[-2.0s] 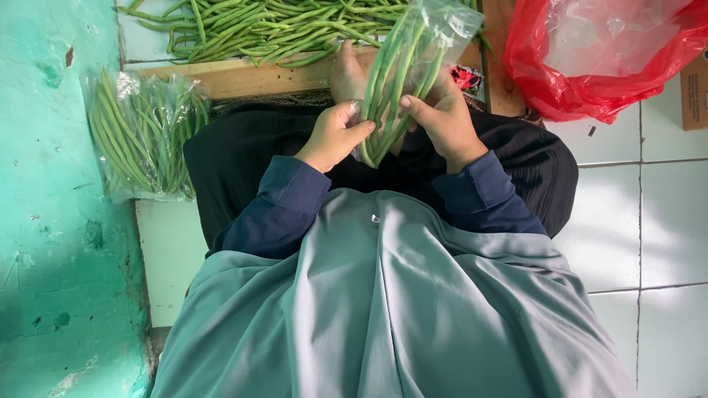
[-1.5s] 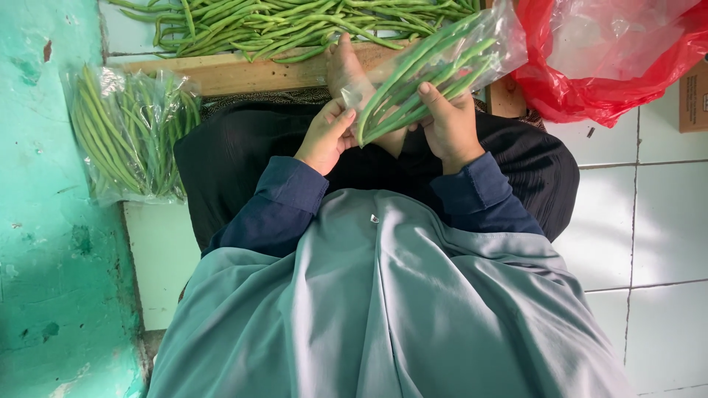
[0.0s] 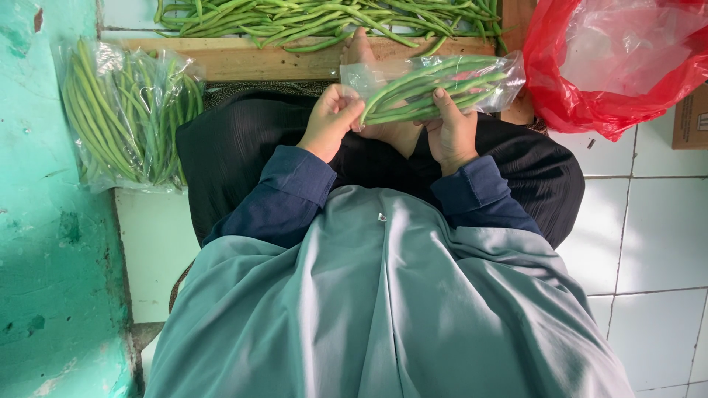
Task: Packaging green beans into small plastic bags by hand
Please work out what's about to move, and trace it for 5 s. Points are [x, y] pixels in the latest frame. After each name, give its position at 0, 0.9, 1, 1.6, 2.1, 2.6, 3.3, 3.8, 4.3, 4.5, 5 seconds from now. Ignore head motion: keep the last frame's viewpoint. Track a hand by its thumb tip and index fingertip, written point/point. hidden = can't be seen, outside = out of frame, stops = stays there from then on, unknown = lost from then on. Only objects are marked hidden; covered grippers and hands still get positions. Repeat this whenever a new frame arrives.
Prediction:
small clear plastic bag of green beans: [431, 88] [433, 82] [432, 79] [411, 61] [402, 79] [390, 88] [385, 71] outside outside outside outside
left hand: [362, 102]/[355, 96] [382, 127]/[380, 106] [378, 129]/[376, 105] [370, 127]/[382, 96] [380, 143]/[386, 114] [386, 134]/[391, 126] [385, 118]/[380, 100] [291, 18]/[281, 9] [274, 13]/[264, 6] outside/[266, 19] outside/[261, 19]
right hand: [437, 89]/[439, 88] [427, 93]/[432, 81] [424, 94]/[429, 80] [445, 65]/[435, 90] [435, 85]/[450, 111] [406, 96]/[402, 93] [400, 96]/[399, 96] [434, 65]/[430, 59] [421, 7]/outside outside outside

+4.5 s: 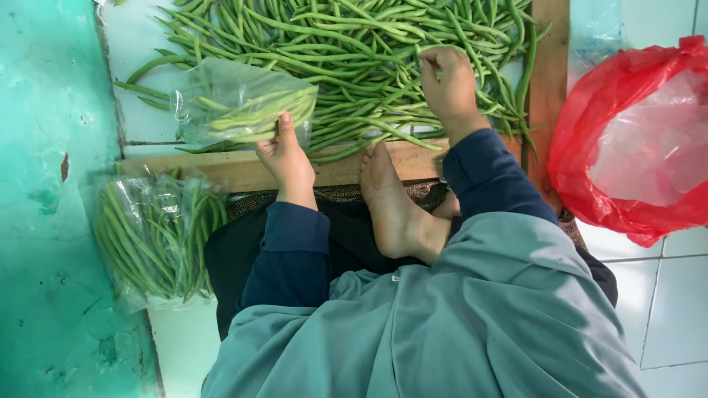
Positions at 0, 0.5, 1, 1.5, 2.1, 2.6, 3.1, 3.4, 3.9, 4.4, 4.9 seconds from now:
small clear plastic bag of green beans: [246, 106] [248, 99] [275, 89] [328, 185] [417, 258] [441, 282] [440, 303] [434, 327] [440, 326] [441, 318] outside
long curved green bean: hidden hidden [437, 86] [502, 198] outside outside outside outside outside [497, 384] outside
left hand: [283, 118]/[282, 144] [284, 110]/[277, 141] [314, 120]/[304, 111] [350, 218]/[349, 199] [396, 291]/[402, 280] [406, 302]/[415, 299] [405, 322]/[410, 306] [399, 332]/[408, 322] [407, 333]/[415, 316] [405, 324]/[413, 317] [404, 352]/[422, 345]
right hand: [425, 60]/[421, 56] [396, 43]/[403, 37] [467, 128]/[466, 125] [521, 213]/[530, 202] outside outside outside outside outside [514, 381]/[512, 382] outside

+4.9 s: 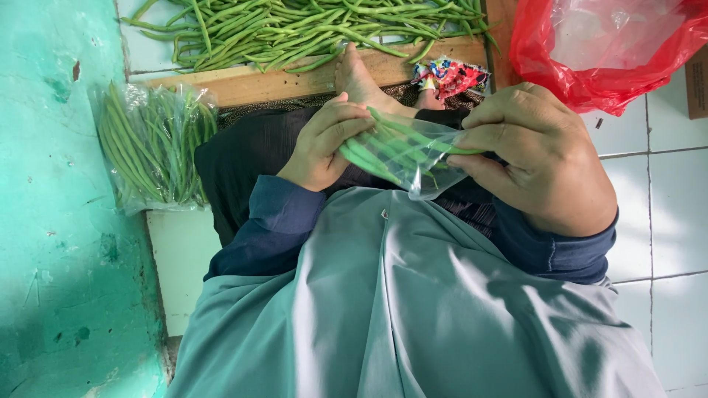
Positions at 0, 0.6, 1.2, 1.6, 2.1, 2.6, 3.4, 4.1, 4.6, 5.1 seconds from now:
small clear plastic bag of green beans: [404, 153] [409, 147] [398, 137] [368, 96] [379, 92] [392, 84] [369, 86] [357, 98] [360, 95] [365, 94]
left hand: [359, 138]/[372, 121] [375, 153]/[384, 139] [378, 145]/[384, 143] [348, 116]/[356, 96] [363, 120]/[368, 107] [373, 122]/[375, 106] [395, 149]/[368, 94] [360, 111]/[363, 105] [365, 127]/[365, 111] [358, 117]/[362, 117]
right hand: [447, 154]/[460, 139] [440, 132]/[439, 125] [425, 107]/[420, 104] [421, 93]/[418, 55] [394, 103]/[402, 105] [400, 101]/[408, 92] [372, 100]/[376, 110] [377, 126]/[377, 116] [376, 114]/[382, 111] [381, 107]/[385, 90]

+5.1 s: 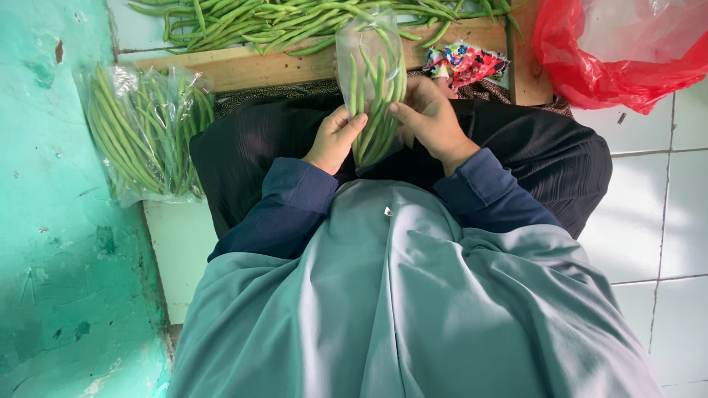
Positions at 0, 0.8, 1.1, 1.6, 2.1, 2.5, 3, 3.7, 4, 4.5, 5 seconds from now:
small clear plastic bag of green beans: [373, 91] [407, 136] [427, 102] [382, 34] outside outside [358, 11] [417, 47] [422, 50] [423, 54] [415, 33]
left hand: [365, 114]/[369, 115] [389, 146]/[393, 120] [344, 116]/[345, 102] [352, 33]/[400, 35] outside outside [360, 2]/outside [420, 54]/[424, 60] [423, 63]/[430, 73] [424, 57]/[431, 61] [416, 40]/[424, 42]
right hand: [389, 105]/[394, 87] [423, 132]/[428, 127] [481, 62]/[484, 81] [418, 48]/[423, 42] [387, 7]/[390, 1] outside outside outside [430, 1]/outside [439, 12]/outside outside

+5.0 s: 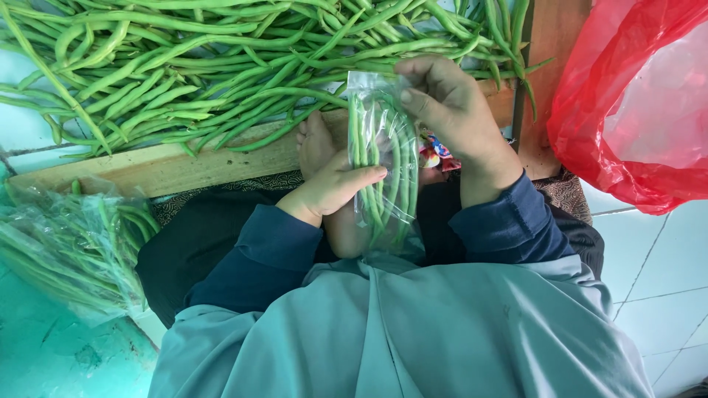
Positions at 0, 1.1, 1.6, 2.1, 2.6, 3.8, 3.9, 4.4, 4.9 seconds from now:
small clear plastic bag of green beans: [384, 164] [373, 139] [369, 132] [367, 128] [367, 140] [206, 185] [197, 217] [215, 335] [286, 315]
single green bean: hidden hidden hidden hidden hidden [456, 229] [438, 278] outside outside
left hand: [386, 169]/[398, 150] [377, 156]/[375, 121] [372, 150]/[371, 118] [378, 155]/[378, 120] [379, 158]/[383, 128] [183, 187]/[191, 175] [177, 222]/[184, 205] [195, 344]/[198, 327] [278, 324]/[282, 306]
right hand: [402, 95]/[398, 69] [383, 112]/[389, 53] [379, 118]/[395, 45] [381, 108]/[399, 46] [391, 88]/[391, 46] [539, 299]/[539, 299] [535, 351]/[542, 350] outside outside

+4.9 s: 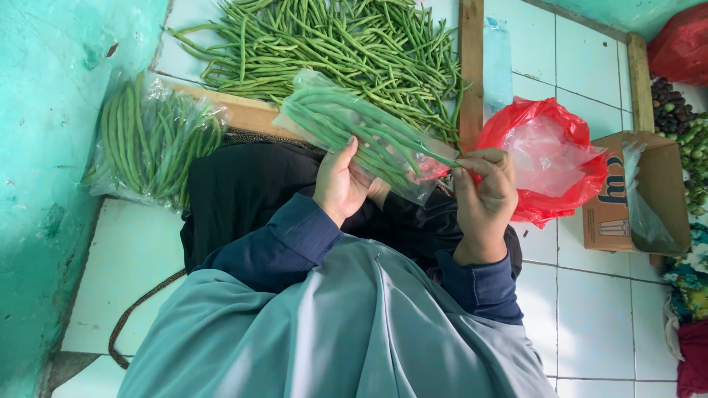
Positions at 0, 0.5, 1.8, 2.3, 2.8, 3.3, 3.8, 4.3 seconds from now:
small clear plastic bag of green beans: [363, 135] [373, 152] [443, 188] [422, 187] [390, 158] [392, 154] [395, 157] [397, 169]
left hand: [355, 140]/[360, 132] [364, 154]/[370, 148] [384, 180]/[393, 176] [395, 218]/[400, 209] [394, 187]/[392, 178] [388, 174]/[387, 167] [392, 173]/[393, 168] [382, 175]/[378, 178]
right hand: [455, 165]/[463, 162] [422, 166]/[438, 164] [462, 169]/[465, 170] [473, 173]/[474, 167] [392, 178]/[394, 174] [395, 171]/[400, 166] [399, 170]/[405, 162] [405, 167]/[409, 163]

